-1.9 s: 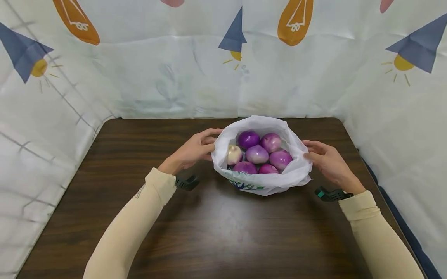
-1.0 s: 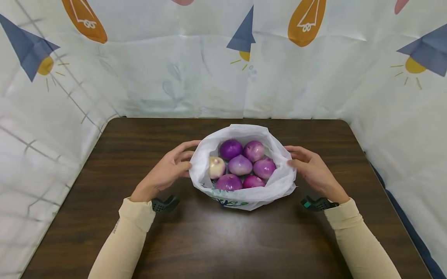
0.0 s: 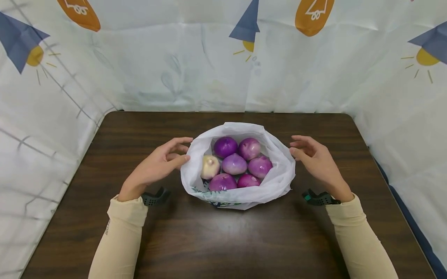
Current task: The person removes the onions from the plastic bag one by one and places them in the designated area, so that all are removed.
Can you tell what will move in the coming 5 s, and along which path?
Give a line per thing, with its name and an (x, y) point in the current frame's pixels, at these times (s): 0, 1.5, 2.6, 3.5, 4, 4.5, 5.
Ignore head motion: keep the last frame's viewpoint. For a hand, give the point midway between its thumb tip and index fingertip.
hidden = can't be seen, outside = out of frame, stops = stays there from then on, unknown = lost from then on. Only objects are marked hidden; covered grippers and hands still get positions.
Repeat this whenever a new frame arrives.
dark magenta onion: (248, 182) (248, 182) (247, 187) (249, 182) (252, 176) (263, 166) (281, 153)
right hand: (286, 144) (241, 188) (237, 192) (239, 188) (246, 181) (263, 168) (282, 155)

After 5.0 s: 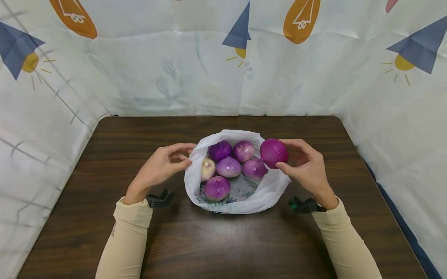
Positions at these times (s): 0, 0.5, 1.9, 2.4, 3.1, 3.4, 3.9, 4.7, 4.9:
dark magenta onion: (274, 153) (292, 143) (301, 144) (301, 146) (296, 146) stops
right hand: (274, 155) (293, 143) (299, 142) (296, 145) (288, 147) (288, 149) (289, 148) (278, 144) (270, 146)

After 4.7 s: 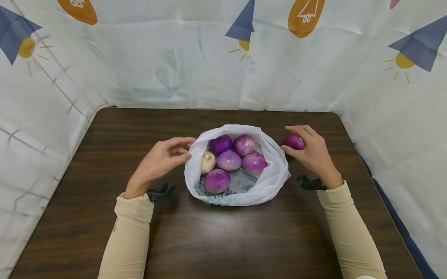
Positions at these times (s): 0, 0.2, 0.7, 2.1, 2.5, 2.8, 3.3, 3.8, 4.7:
pinkish purple onion: (254, 163) (254, 163) (254, 163) (255, 163) (256, 161) (260, 157) (270, 152) (286, 144) (317, 141)
right hand: (279, 139) (271, 141) (252, 152) (248, 165) (250, 165) (256, 161) (265, 156) (283, 146) (313, 143)

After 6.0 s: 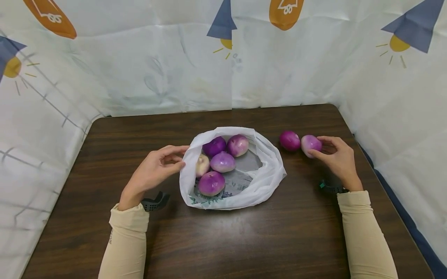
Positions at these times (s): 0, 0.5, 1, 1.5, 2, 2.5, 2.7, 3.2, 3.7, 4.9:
right hand: (309, 145) (311, 144) (313, 141) (304, 137) (277, 136) (252, 142) (240, 148) (216, 169) (210, 173) (221, 166)

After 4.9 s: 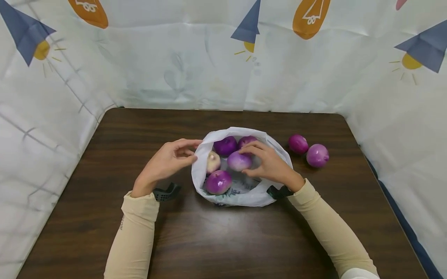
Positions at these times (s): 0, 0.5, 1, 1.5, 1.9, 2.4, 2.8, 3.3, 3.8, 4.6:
pale lavender and white onion: (240, 161) (252, 157) (265, 155) (287, 145) (308, 137) (331, 135) (341, 138) (346, 140) (345, 142) (337, 150)
right hand: (234, 164) (248, 160) (262, 159) (286, 148) (309, 141) (334, 139) (343, 140) (347, 142) (347, 144) (336, 150)

